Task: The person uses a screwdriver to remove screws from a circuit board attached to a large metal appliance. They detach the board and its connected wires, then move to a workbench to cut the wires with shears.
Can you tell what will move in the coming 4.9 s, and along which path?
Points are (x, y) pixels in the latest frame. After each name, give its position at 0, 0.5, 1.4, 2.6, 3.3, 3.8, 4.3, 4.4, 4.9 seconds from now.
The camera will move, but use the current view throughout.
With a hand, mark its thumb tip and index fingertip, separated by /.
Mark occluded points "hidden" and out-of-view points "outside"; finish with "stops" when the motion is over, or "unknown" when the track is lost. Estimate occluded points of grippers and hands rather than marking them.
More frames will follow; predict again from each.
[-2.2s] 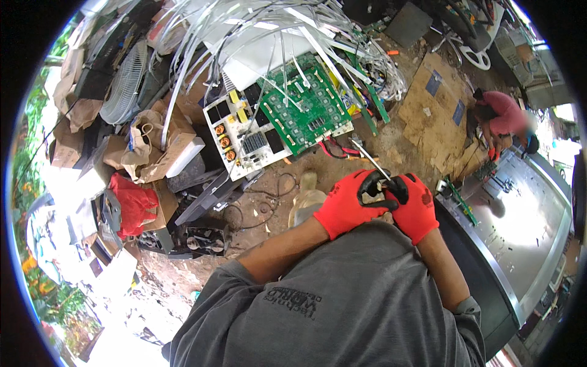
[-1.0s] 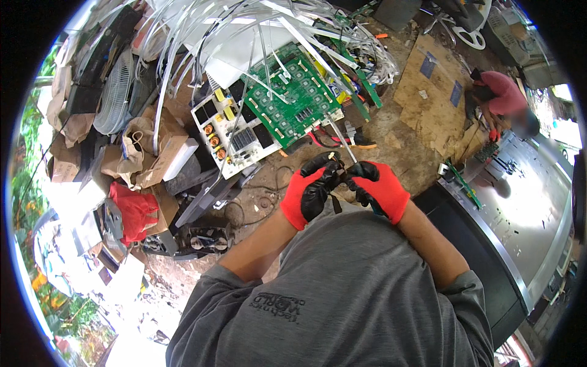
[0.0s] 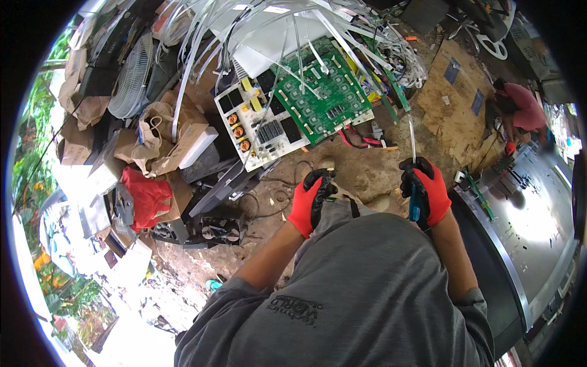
blue-handled screwdriver: (415, 165) (406, 138) (385, 130) (383, 112) (377, 110) (378, 110) (395, 143) (386, 152) (386, 148)
short thin cable with white connectors: (330, 176) (304, 168) (312, 177) (317, 187) (316, 183) (318, 177) (358, 157) (368, 152) (367, 146)
left hand: (324, 178)/(328, 173) (299, 175)/(300, 167) (306, 182)/(307, 177) (309, 189)/(311, 183) (309, 190)/(311, 182) (311, 185)/(313, 176) (346, 162)/(349, 154) (360, 153)/(367, 148) (360, 146)/(370, 145)
right hand: (412, 168)/(404, 163) (399, 141)/(396, 135) (380, 133)/(378, 131) (378, 115)/(377, 109) (370, 114)/(371, 107) (371, 114)/(373, 107) (384, 150)/(378, 140) (377, 160)/(372, 149) (378, 158)/(372, 144)

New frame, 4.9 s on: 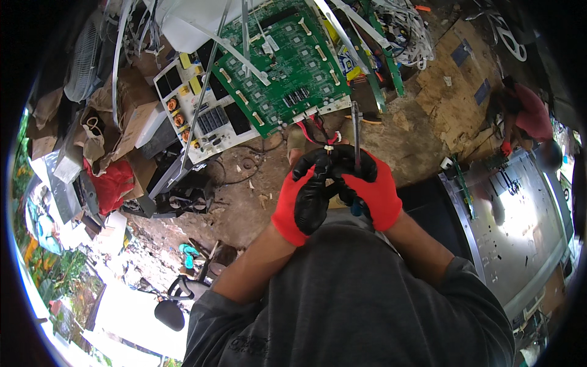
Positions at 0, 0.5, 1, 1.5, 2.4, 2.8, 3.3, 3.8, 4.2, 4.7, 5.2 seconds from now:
blue-handled screwdriver: (357, 163) (357, 165) (353, 173) (364, 162) (394, 150) (419, 160) (443, 189) (453, 221) (454, 240) (469, 246) (496, 253)
large green circuit board with red and black wires: (283, 74) (283, 74) (283, 74) (283, 74) (283, 74) (283, 73) (291, 85) (310, 113) (322, 116) (346, 112) (367, 116)
short thin cable with white connectors: (329, 158) (336, 169) (328, 165) (332, 162) (366, 146) (389, 154) (417, 175) (435, 201) (444, 219) (459, 227) (487, 233)
left hand: (319, 159)/(335, 155) (322, 179)/(323, 160) (317, 176)/(319, 159) (323, 178)/(324, 163) (257, 102)/(234, 94) (242, 99)/(243, 93) (247, 114)/(250, 102) (260, 128)/(266, 117) (265, 131)/(274, 118) (271, 139)/(280, 120) (263, 162)/(269, 137)
right hand: (342, 178)/(338, 154) (344, 181)/(336, 157) (340, 179)/(339, 151) (348, 175)/(342, 156) (382, 154)/(373, 145) (408, 164)/(396, 154) (431, 187)/(422, 175) (444, 212)/(437, 202) (449, 232)/(446, 220) (464, 241)/(462, 226) (487, 250)/(491, 233)

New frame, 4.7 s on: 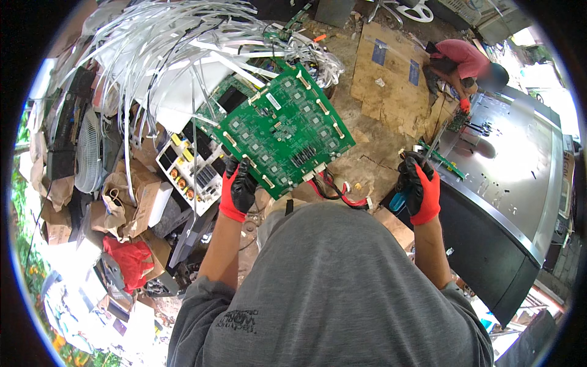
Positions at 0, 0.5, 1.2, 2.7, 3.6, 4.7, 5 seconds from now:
blue-handled screwdriver: (423, 163) (442, 147) (439, 95) (384, 184) (380, 171) (391, 183) (392, 182)
large green circuit board with red and black wires: (285, 130) (288, 118) (234, 151) (265, 220) (264, 212) stops
short thin cable with white connectors: (404, 155) (419, 138) (402, 96) (352, 208) (352, 195) (357, 190) (359, 195)
left hand: (244, 161)/(246, 149) (237, 160)/(236, 146) (166, 139)/(173, 119) (205, 190)/(210, 158) (209, 175)/(214, 146) (210, 172)/(217, 140) (208, 173)/(221, 141)
right hand: (414, 161)/(407, 155) (430, 149)/(424, 136) (426, 109)/(416, 94) (375, 207)/(360, 201) (370, 191)/(358, 187) (370, 199)/(364, 185) (376, 198)/(366, 188)

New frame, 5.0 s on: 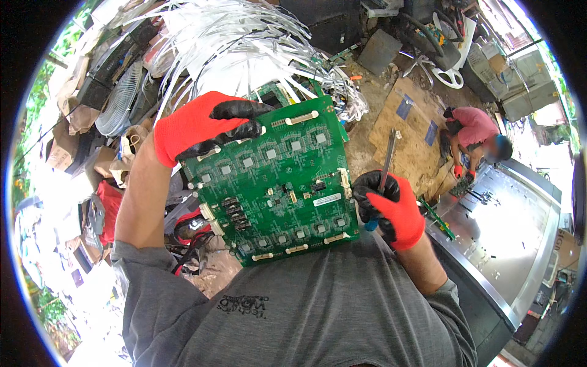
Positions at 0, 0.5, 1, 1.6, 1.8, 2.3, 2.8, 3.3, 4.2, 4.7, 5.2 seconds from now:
blue-handled screwdriver: (382, 186) (380, 186) (363, 185) (336, 180) (332, 180) (399, 151) (377, 146) (396, 217) (418, 226) (445, 174) (438, 173)
large green circuit board with red and black wires: (273, 183) (272, 186) (265, 180) (263, 182) (263, 185) (261, 163) (273, 159) (252, 162) (260, 164) (277, 164) (279, 166)
short thin cable with white connectors: (352, 191) (350, 192) (341, 174) (326, 143) (323, 143) (323, 136) (320, 103) (295, 119) (309, 136) (350, 150) (352, 160)
left hand: (248, 126)/(263, 112) (246, 130)/(258, 116) (234, 132)/(240, 126) (236, 132)/(246, 122) (240, 130)/(248, 123) (212, 121)/(220, 110) (191, 156)/(205, 135) (183, 133)/(191, 124) (191, 130)/(198, 121) (205, 136)/(217, 120) (214, 138)/(227, 126)
right hand: (365, 195)/(359, 187) (362, 199)/(357, 188) (343, 195)/(355, 164) (335, 188)/(344, 162) (331, 187)/(338, 164) (371, 154)/(361, 143) (377, 167)/(374, 133) (412, 203)/(392, 175) (403, 258)/(382, 236) (426, 179)/(415, 163) (428, 164)/(413, 157)

